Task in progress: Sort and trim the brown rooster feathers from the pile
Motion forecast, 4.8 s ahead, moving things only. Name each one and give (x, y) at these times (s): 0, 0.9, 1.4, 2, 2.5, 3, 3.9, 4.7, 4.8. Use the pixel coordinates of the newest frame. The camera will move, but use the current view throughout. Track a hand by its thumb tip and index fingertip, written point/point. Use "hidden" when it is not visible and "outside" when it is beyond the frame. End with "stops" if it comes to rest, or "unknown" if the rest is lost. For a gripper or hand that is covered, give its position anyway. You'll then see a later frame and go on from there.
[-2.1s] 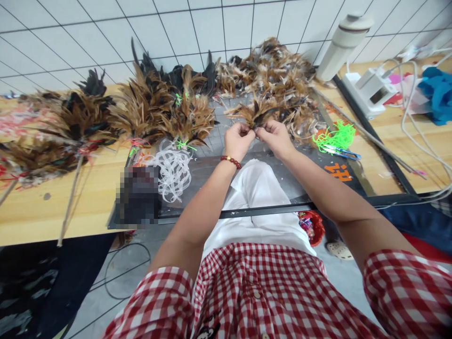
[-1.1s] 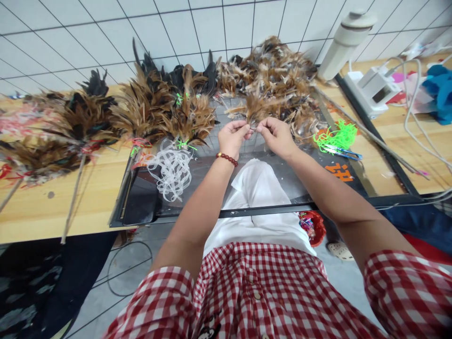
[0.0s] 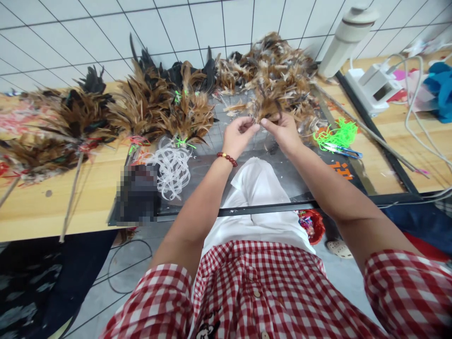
small bunch of brown feathers: (268, 111) (276, 116) (275, 112) (257, 129) (251, 128) (253, 131) (257, 137) (252, 137) (252, 135)
left hand: (260, 122)/(251, 123) (263, 131)/(258, 135) (258, 126)/(258, 122) (253, 115)/(256, 116) (247, 120)/(253, 122) unknown

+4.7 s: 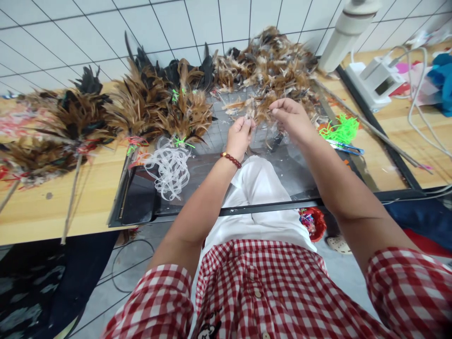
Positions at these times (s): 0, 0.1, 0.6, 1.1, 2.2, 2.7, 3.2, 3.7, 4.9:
left hand: (254, 109)/(255, 125) (256, 110)/(258, 125) (259, 115)/(259, 129) (252, 110)/(256, 123) (257, 115)/(256, 124) (257, 115)/(257, 124) (254, 109)/(256, 120) (253, 113)/(253, 121) (263, 135)/(263, 140)
right hand: (265, 106)/(269, 109) (262, 109)/(267, 112) (263, 106)/(268, 110) (258, 116)/(262, 119) (254, 132)/(262, 120) (255, 132)/(260, 117) (254, 124)/(265, 124) (263, 107)/(274, 111) (256, 124)/(263, 127)

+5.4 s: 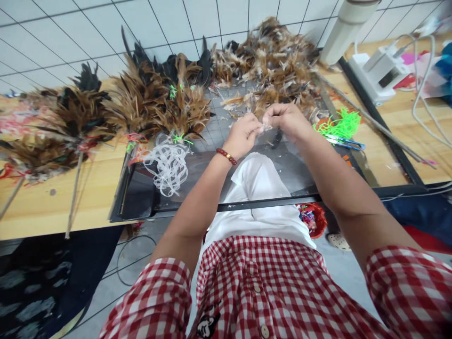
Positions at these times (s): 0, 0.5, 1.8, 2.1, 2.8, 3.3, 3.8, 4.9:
small bunch of brown feathers: (253, 132) (247, 130) (249, 140) (252, 146) (253, 140) (258, 133) (267, 130) (265, 135)
left hand: (263, 127)/(260, 136) (258, 113)/(253, 119) (261, 114)/(254, 123) (263, 124)/(257, 131) (257, 110)/(256, 115) (256, 111)/(254, 113) (257, 112)/(252, 115) (251, 104)/(254, 110)
right hand: (256, 121)/(263, 123) (248, 122)/(255, 125) (253, 114)/(262, 118) (253, 120)/(259, 122) (247, 125)/(255, 125) (250, 118)/(260, 120) (252, 111)/(259, 111) (249, 107)/(260, 117)

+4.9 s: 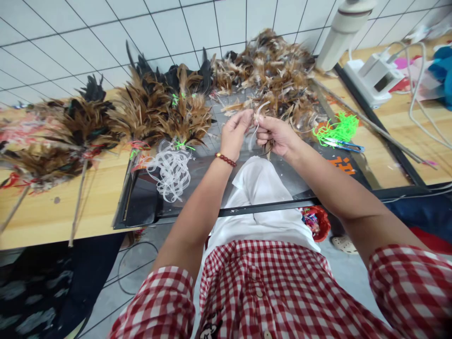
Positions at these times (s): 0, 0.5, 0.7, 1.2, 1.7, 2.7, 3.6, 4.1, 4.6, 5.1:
small bunch of brown feathers: (266, 139) (261, 143) (262, 139) (246, 130) (249, 144) (254, 145) (256, 151) (254, 149) (248, 146) (252, 144)
left hand: (251, 110)/(254, 115) (250, 109)/(250, 119) (256, 113)/(257, 125) (247, 107)/(251, 119) (262, 113)/(260, 128) (263, 115)/(261, 131) (265, 124)/(261, 133) (267, 122)/(261, 133) (259, 129)/(255, 138) (271, 122)/(261, 137)
right hand: (249, 113)/(259, 122) (243, 121)/(250, 132) (248, 120)/(255, 129) (243, 131)/(256, 129) (289, 86)/(288, 97) (257, 106)/(260, 114) (273, 100)/(264, 104) (256, 117)/(255, 125) (266, 122)/(263, 117) (257, 127)/(260, 125)

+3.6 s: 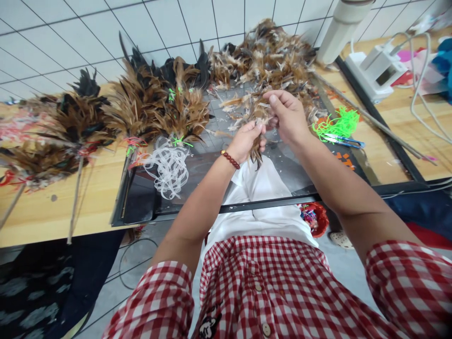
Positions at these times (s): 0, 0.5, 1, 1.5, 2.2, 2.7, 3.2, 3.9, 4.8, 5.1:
small bunch of brown feathers: (256, 147) (253, 145) (247, 142) (251, 140) (253, 136) (247, 131) (248, 138) (250, 136) (249, 135) (243, 122)
left hand: (264, 119)/(261, 129) (266, 117)/(261, 128) (258, 125)/(254, 134) (271, 117)/(260, 133) (265, 125)/(258, 135) (245, 101)/(251, 113) (253, 111)/(251, 121) (257, 115)/(255, 132) (259, 115)/(255, 122) (253, 111)/(252, 114)
right hand: (273, 94)/(264, 98) (256, 112)/(255, 120) (266, 117)/(262, 112) (256, 123)/(260, 120) (256, 117)/(258, 121) (244, 130)/(252, 127) (255, 112)/(265, 119) (256, 122)/(256, 120) (255, 126)/(259, 119) (250, 125)/(258, 125)

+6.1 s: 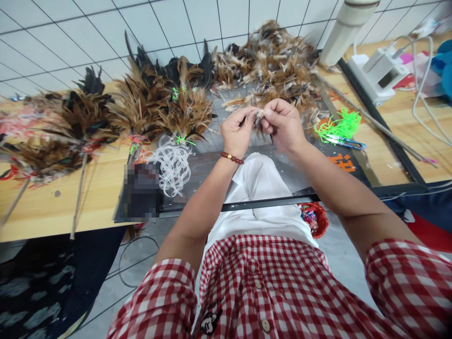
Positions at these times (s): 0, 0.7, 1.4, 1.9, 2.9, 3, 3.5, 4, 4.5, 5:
small bunch of brown feathers: (258, 124) (244, 140) (242, 149) (179, 113) hidden hidden hidden hidden hidden hidden
thin pale feather: hidden hidden hidden hidden (229, 114) (232, 120) (219, 106) (215, 91) (223, 96) (218, 92)
small tan feather: hidden hidden hidden hidden (232, 98) (232, 98) (232, 105) (225, 87) (231, 89) (235, 90)
left hand: (257, 108)/(259, 112) (242, 114)/(244, 115) (258, 131)/(257, 129) (171, 120)/(166, 119) (223, 115)/(223, 114) (231, 113)/(230, 116) (214, 98)/(215, 100) (218, 96)/(219, 95) (234, 99)/(232, 97) (225, 93)/(227, 99)
right hand: (262, 102)/(267, 116) (247, 141)/(256, 141) (245, 136)/(256, 144) (244, 143)/(249, 149) (235, 122)/(237, 128) (235, 123)/(239, 130) (236, 113)/(233, 107) (227, 92)/(233, 101) (233, 92)/(237, 102) (238, 85)/(243, 100)

